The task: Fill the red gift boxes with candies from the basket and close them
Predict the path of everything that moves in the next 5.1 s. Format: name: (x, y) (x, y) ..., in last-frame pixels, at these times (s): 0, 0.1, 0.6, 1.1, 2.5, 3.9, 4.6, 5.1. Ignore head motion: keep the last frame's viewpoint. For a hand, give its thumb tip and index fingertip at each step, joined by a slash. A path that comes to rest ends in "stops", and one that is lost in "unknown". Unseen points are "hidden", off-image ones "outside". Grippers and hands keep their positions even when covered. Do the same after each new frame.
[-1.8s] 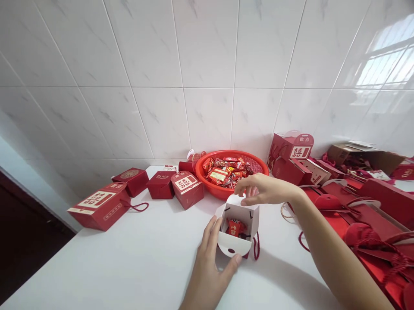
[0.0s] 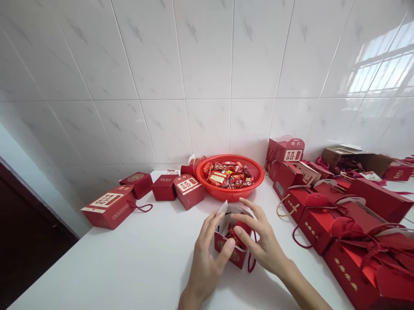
red hexagonal gift box with cord handle: (233, 241) (233, 240) (236, 237) (236, 237) (253, 222) (318, 183) (313, 184) (316, 186)
left hand: (229, 236)/(223, 213) (229, 237)/(221, 212) (234, 226)/(229, 213) (233, 225)/(224, 206) (261, 196)/(254, 178) outside (267, 281)/(276, 287) (183, 181)/(175, 179)
right hand: (237, 227)/(231, 217) (234, 226)/(232, 210) (241, 226)/(242, 200) (244, 233)/(235, 227) (240, 206)/(250, 207) (317, 145)/(315, 153) (295, 169)/(301, 164) (230, 180)/(228, 174)

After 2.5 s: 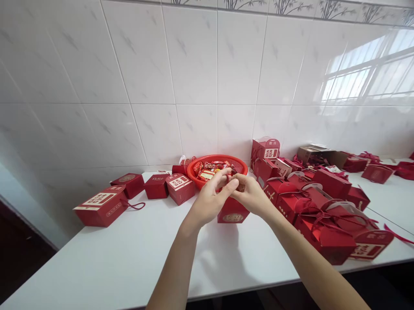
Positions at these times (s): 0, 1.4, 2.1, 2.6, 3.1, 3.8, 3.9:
red hexagonal gift box with cord handle: (233, 203) (287, 174) stops
red gift box with double-happiness label: (180, 188) (180, 188) (180, 188) (182, 189) (187, 199) (198, 218) (200, 219)
left hand: (236, 179)/(233, 169) (277, 281)/(288, 283) (243, 245)/(249, 249) (174, 178)/(167, 177) unknown
right hand: (221, 189)/(229, 191) (284, 144)/(283, 150) (269, 163)/(274, 160) (216, 174)/(214, 170) (206, 176)/(202, 174) (194, 207)/(190, 209) (196, 207)/(192, 211)

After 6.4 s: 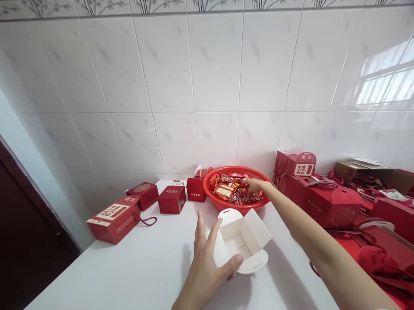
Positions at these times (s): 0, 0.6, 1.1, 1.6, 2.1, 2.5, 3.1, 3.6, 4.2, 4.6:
handful of assorted wrapped candies: hidden hidden hidden hidden hidden (250, 191) (247, 175) (235, 184) (241, 242) (241, 242)
left hand: (239, 254)/(219, 218) (224, 242)/(221, 223) (222, 241)/(221, 223) (222, 241)/(222, 224) (222, 242)/(223, 226) (222, 242)/(222, 226) (222, 243)/(223, 227) (226, 245)/(223, 226) (227, 245)/(217, 221) (228, 244)/(218, 222)
right hand: (239, 186)/(240, 183) (237, 190)/(237, 189) (236, 181)/(235, 183) (238, 176)/(238, 179) (242, 180)/(243, 183) (243, 188)/(244, 188) (242, 166)/(245, 177) (230, 174)/(232, 185) (224, 209)/(233, 217) (244, 180)/(245, 188)

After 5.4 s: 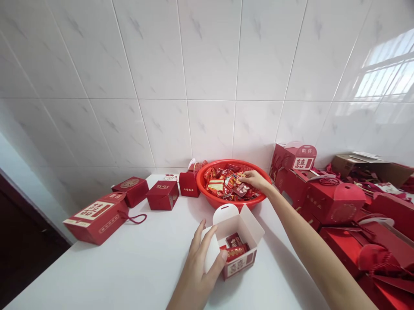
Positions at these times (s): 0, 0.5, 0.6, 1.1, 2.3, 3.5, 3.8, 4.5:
red gift box with double-happiness label: (235, 248) (235, 247) (234, 246) (236, 249) (241, 263) (240, 257) (242, 256) (374, 237)
red and cream wrapped candy: (241, 177) (244, 174) (242, 173) (233, 247) hidden hidden hidden hidden
right hand: (236, 179)/(238, 182) (239, 174)/(245, 174) (240, 175)/(243, 175) (243, 212)/(240, 209) (251, 247)/(245, 242) (227, 285)/(235, 239) (236, 277)/(234, 238) (359, 221)/(363, 205)

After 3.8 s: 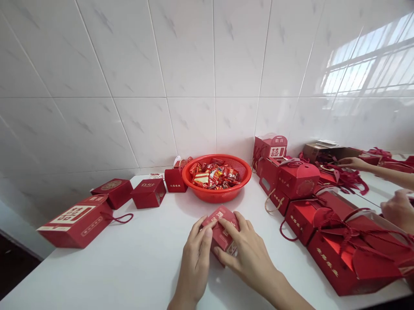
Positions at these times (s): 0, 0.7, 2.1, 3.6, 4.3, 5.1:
red gift box with double-happiness label: (222, 231) (317, 199) stops
small dark red square gift box: (149, 193) (149, 193) (145, 195) (187, 241) (200, 240) (209, 233)
left hand: (208, 228)/(217, 218) (208, 231)/(213, 228) (169, 234)/(172, 233) (180, 221)/(183, 225) (188, 255)/(181, 217) (196, 252)/(191, 220)
right hand: (219, 251)/(217, 220) (310, 190)/(315, 179) (138, 188)/(143, 181) (194, 251)/(190, 239) (215, 249)/(207, 220) unknown

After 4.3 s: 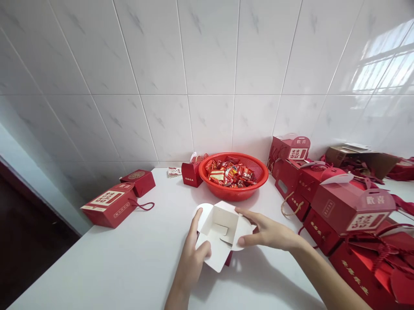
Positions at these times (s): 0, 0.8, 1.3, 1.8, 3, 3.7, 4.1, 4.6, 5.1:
small dark red square gift box: (219, 234) (226, 227) (226, 225) (226, 222) (225, 221) stops
handful of red wrapped candies: hidden hidden hidden hidden hidden (243, 175) (242, 172) (242, 173) (234, 193)
left hand: (208, 246)/(200, 210) (213, 244)/(208, 214) (215, 245)/(211, 215) (216, 243)/(211, 215) (216, 240)/(211, 215) (218, 239)/(212, 215) stops

